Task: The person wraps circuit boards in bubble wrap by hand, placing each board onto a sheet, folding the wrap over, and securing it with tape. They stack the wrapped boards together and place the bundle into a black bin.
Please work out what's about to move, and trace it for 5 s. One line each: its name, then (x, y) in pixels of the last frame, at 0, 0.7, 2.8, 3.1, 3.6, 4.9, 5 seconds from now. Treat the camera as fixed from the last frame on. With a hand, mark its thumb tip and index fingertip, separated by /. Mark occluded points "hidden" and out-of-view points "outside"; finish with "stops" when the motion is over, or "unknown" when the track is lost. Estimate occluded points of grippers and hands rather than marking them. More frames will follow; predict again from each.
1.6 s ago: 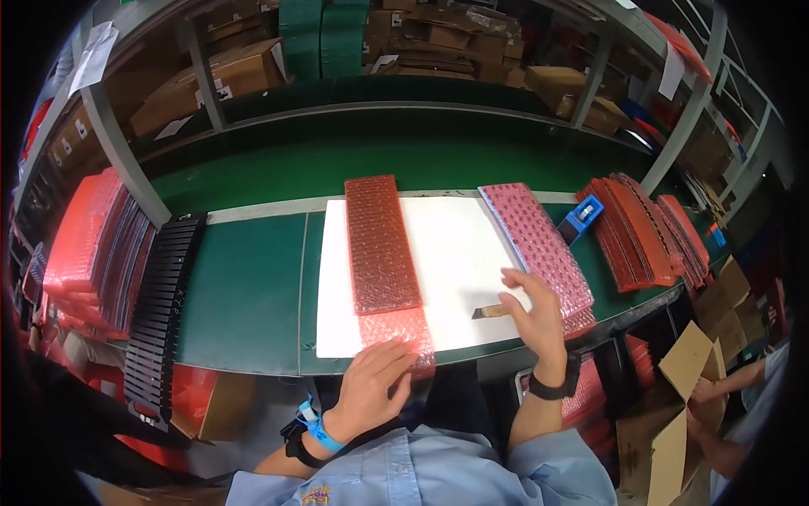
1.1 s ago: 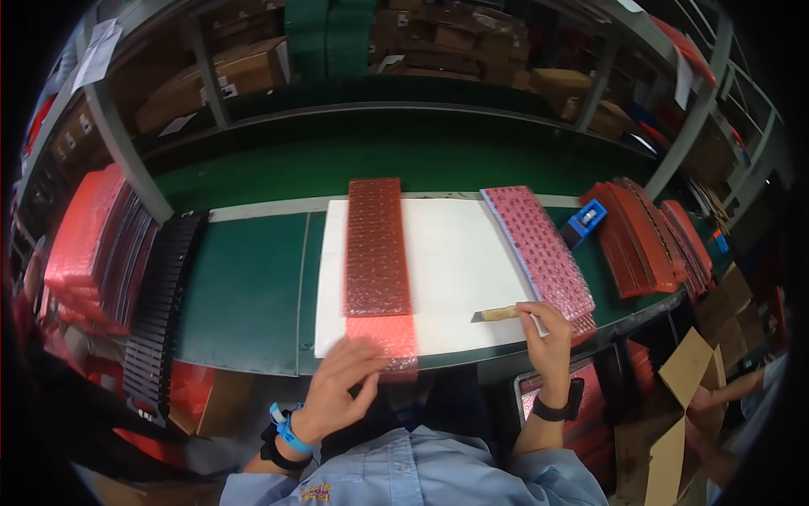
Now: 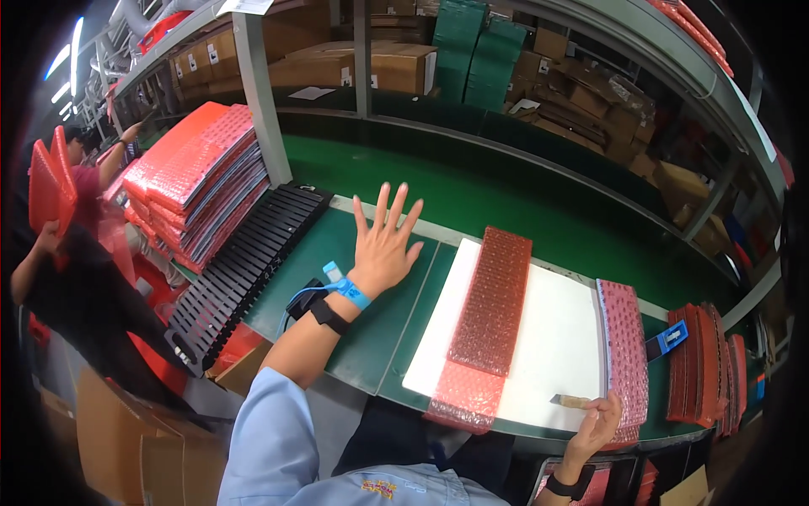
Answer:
left hand: (415, 239)/(417, 196) (410, 241)/(411, 215) (378, 222)/(401, 224) (361, 218)/(378, 220) (369, 221)/(378, 214) stops

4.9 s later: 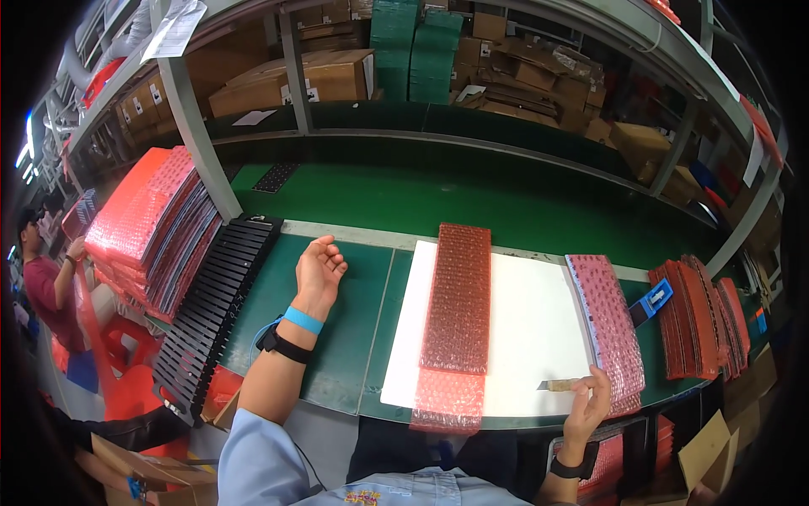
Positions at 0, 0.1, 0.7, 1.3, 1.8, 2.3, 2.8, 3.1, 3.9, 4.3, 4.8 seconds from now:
black circuit board: (276, 177) (276, 177) (276, 177) (276, 177) (276, 177) (276, 177) (276, 177) (389, 146) (447, 307) (454, 333) (452, 321)
left hand: (322, 241)/(330, 236) (323, 242)/(330, 237) (327, 241)/(333, 236) (329, 242)/(336, 237) (330, 243)/(337, 237) (327, 239)/(333, 234) (338, 183)/(315, 159) (365, 197)/(335, 172) (437, 270)/(391, 235) (445, 306)/(411, 274) (453, 312)/(435, 283)
right hand: (582, 388)/(590, 366) (583, 388)/(589, 367) (582, 387)/(591, 366) (582, 386)/(590, 366) (581, 385)/(587, 365) (581, 386)/(588, 366) (582, 392)/(585, 380) (580, 398)/(578, 393) (505, 292)/(506, 274) (485, 284)/(489, 274) (481, 295)/(489, 287)

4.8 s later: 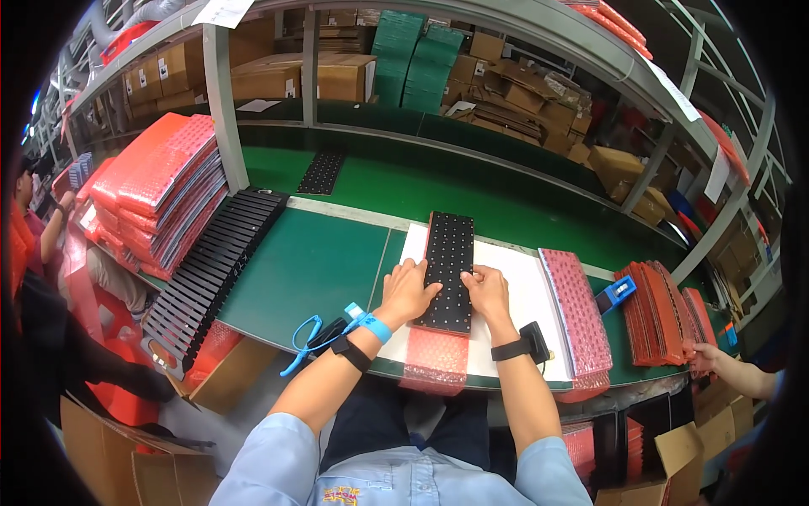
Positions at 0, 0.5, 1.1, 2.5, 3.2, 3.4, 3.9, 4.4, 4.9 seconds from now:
red bubble-wrap bundle: (437, 342) (441, 342) (444, 312) (456, 261) (438, 344) (436, 345) (435, 344) (460, 339) (447, 320)
black circuit board: (447, 269) (452, 255) (475, 221) hidden hidden hidden hidden hidden hidden
black circuit board: (321, 173) (321, 173) (321, 173) (391, 179) (451, 261) (452, 263) (453, 265) (449, 274) (458, 237)
left hand: (438, 287)/(423, 262) (454, 321)/(459, 283) (452, 354)/(467, 329) (439, 402)/(445, 385) (439, 390)/(445, 384) (437, 390)/(443, 385) (438, 385)/(443, 382) (455, 356)/(466, 328) (450, 363)/(460, 339)
right hand: (463, 275)/(469, 269) (471, 225)/(486, 213) (467, 188)/(467, 166) (369, 191)/(387, 183) (433, 294)/(453, 274) (430, 292)/(450, 274) (424, 293)/(448, 275) (455, 219)/(463, 205) (470, 191)/(471, 176)

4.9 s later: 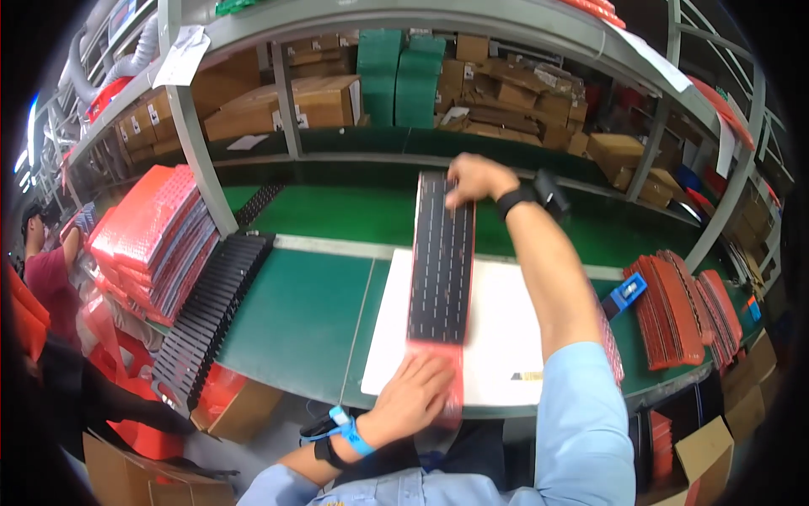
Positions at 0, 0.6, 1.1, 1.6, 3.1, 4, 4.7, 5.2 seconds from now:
red bubble-wrap bundle: (439, 347) (421, 320) (425, 297) (416, 302) (417, 281) (427, 281) stops
knife with tan taped handle: (528, 376) (528, 376) (528, 376) (485, 383) (516, 381) stops
left hand: (442, 392)/(451, 367) (444, 430)/(456, 418) (439, 411)/(452, 401) (417, 417)/(424, 408) (411, 314)/(399, 312) (424, 315)/(404, 314) stops
right hand: (452, 207)/(453, 191) (424, 364)/(416, 338) (423, 338)/(425, 299) (491, 387)/(488, 373) (483, 291)/(483, 294) (615, 300)/(614, 305) (431, 333)/(440, 323) (450, 288)/(458, 264)

